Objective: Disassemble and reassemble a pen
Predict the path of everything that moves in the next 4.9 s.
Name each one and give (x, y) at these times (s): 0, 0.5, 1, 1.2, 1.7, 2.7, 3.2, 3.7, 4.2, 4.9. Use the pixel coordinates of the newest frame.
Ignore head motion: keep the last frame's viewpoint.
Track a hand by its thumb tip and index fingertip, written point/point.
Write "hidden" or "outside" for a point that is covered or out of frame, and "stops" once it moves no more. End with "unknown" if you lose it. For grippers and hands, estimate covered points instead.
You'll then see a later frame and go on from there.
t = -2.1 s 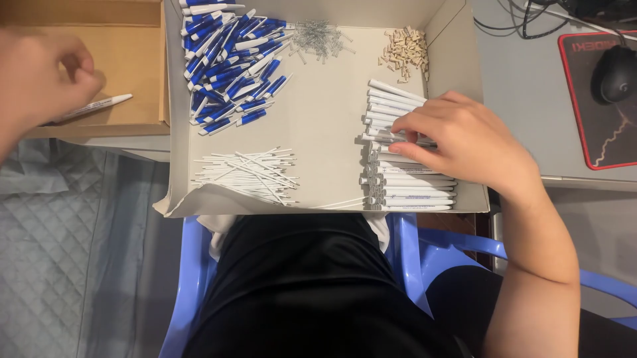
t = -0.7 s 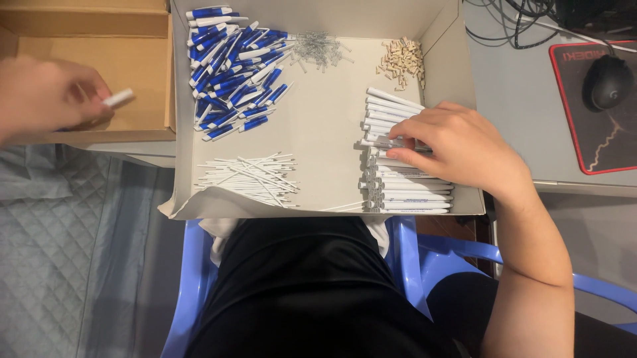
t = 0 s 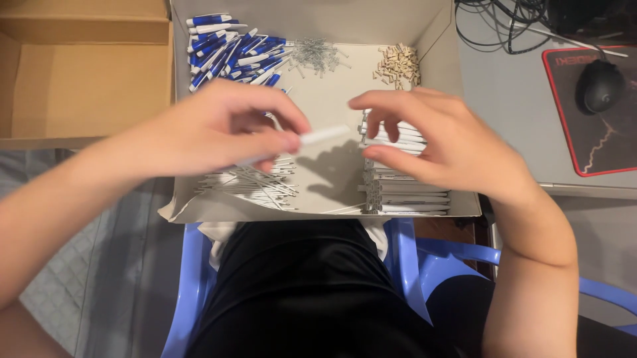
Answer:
white pen barrel: (314, 137) (340, 147) (351, 130) (353, 128) (356, 123) (361, 126) stops
blue pen top with white clip: hidden hidden (300, 133) (303, 128) (306, 125) (312, 132) stops
left hand: (293, 149)/(306, 142) (328, 152)/(337, 163) (293, 147)/(304, 127) (294, 139)/(302, 122) (297, 134)/(307, 128) (306, 139)/(313, 129) (308, 138)/(314, 123) (300, 135)/(311, 133) (303, 134)/(317, 117) (305, 132)/(314, 129)
right hand: (367, 152)/(356, 110) (360, 150)/(356, 149) (390, 125)/(396, 147) (393, 122)/(400, 148) (392, 118)/(393, 136) (398, 112)/(420, 144) (400, 114)/(423, 145) (395, 114)/(416, 148) (396, 110)/(410, 144) (392, 118)/(382, 125)

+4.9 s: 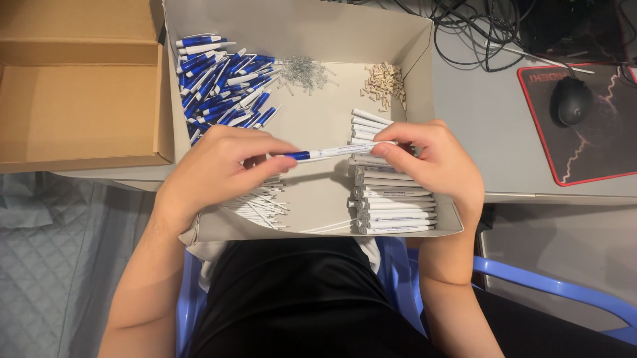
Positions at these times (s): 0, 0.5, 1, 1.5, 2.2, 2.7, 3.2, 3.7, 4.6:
left hand: (293, 161)/(302, 156) (293, 166)/(304, 150) (291, 162)/(300, 160) (289, 168)/(300, 144) (289, 158)/(301, 156) (295, 164)/(306, 148) (291, 163)/(301, 149) stops
right hand: (378, 143)/(368, 151) (379, 147)/(372, 162) (378, 154)/(371, 146) (380, 152)/(374, 149) (376, 155)/(370, 145) (378, 147)/(365, 149) (378, 148)/(367, 152) (376, 161)/(370, 148) (376, 160)/(376, 161)

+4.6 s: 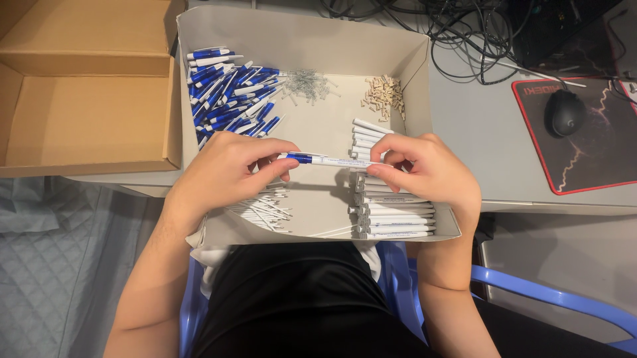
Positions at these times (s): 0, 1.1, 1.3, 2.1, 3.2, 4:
white pen barrel: (351, 163) (351, 163) (350, 163) (352, 163) (357, 155) (364, 142)
blue pen top with white clip: (300, 157) (299, 157) (299, 157) (299, 157) (301, 158) (278, 126)
left hand: (288, 163)/(301, 154) (287, 161)/(300, 154) (287, 162)/(300, 154) (287, 161)/(299, 156) (284, 153)/(286, 175) (265, 134)/(281, 122)
right hand: (375, 167)/(375, 169) (373, 171)/(375, 166) (375, 164)/(367, 166) (375, 173)/(377, 165) (380, 159)/(364, 157) (386, 148)/(371, 150)

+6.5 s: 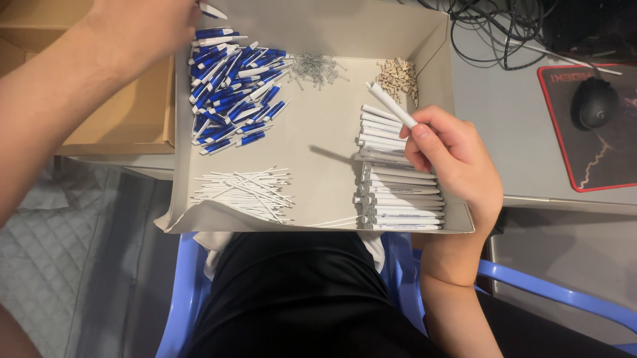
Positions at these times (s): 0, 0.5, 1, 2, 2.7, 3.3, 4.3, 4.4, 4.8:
white pen barrel: (396, 108) (393, 110) (394, 118) (350, 174) (379, 178) (406, 182) stops
thin white ink refill: hidden hidden hidden (338, 175) (313, 186) (279, 192) hidden hidden hidden
right hand: (420, 126)/(401, 141) (418, 124)/(400, 141) (415, 133)/(405, 147) (358, 183)/(348, 170) (358, 178)/(359, 176) (378, 171)/(375, 172) stops

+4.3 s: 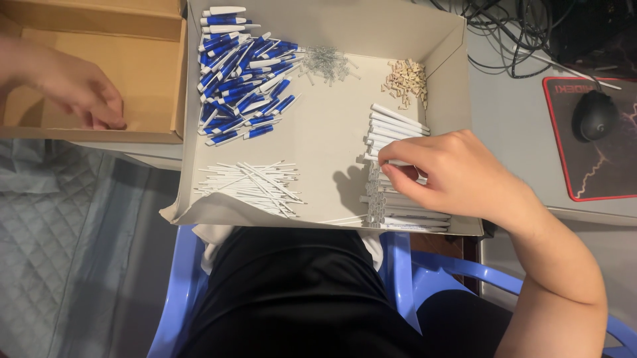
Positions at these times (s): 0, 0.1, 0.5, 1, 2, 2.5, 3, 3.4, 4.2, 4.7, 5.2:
white pen barrel: (419, 179) (421, 178) (420, 178) (421, 180) (424, 177) (402, 155) (401, 153) (400, 150) (373, 168) (379, 171) (379, 171)
blue and white pen: hidden hidden hidden hidden (177, 77) (159, 98) (161, 107) (158, 100) stops
right hand: (393, 165)/(387, 166) (394, 165)/(388, 166) (392, 166)/(388, 168) (393, 168)/(390, 169) (394, 165)/(391, 167) (392, 162)/(386, 157) (392, 161)/(387, 154) (392, 157)/(386, 143) (370, 168)/(369, 160) (373, 173)/(373, 162) (374, 175)/(372, 161)

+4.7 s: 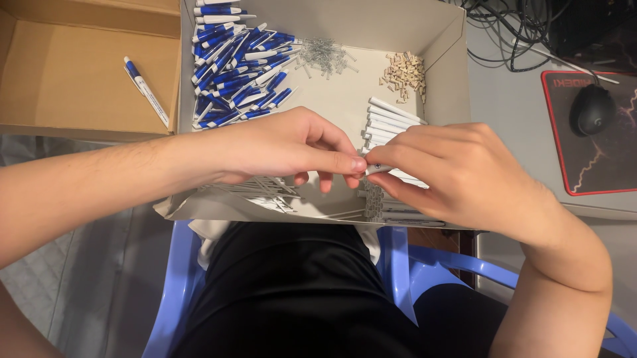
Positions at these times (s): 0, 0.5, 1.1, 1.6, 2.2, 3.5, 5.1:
white pen barrel: (378, 169) (378, 168) (374, 169) (373, 172) (376, 170) (404, 147) hidden
small metal spring: hidden hidden hidden hidden (367, 178) (325, 152) hidden
left hand: (365, 168)/(357, 186) (362, 170)/(358, 190) (363, 169)/(360, 193) (364, 174)/(361, 197) (360, 175)/(360, 194) (306, 146)/(304, 151) unknown
right hand: (372, 171)/(372, 159) (373, 172)/(371, 158) (378, 171)/(372, 160) (376, 174)/(375, 159) (375, 175)/(381, 157) (409, 146)/(400, 137) (410, 206)/(396, 190)

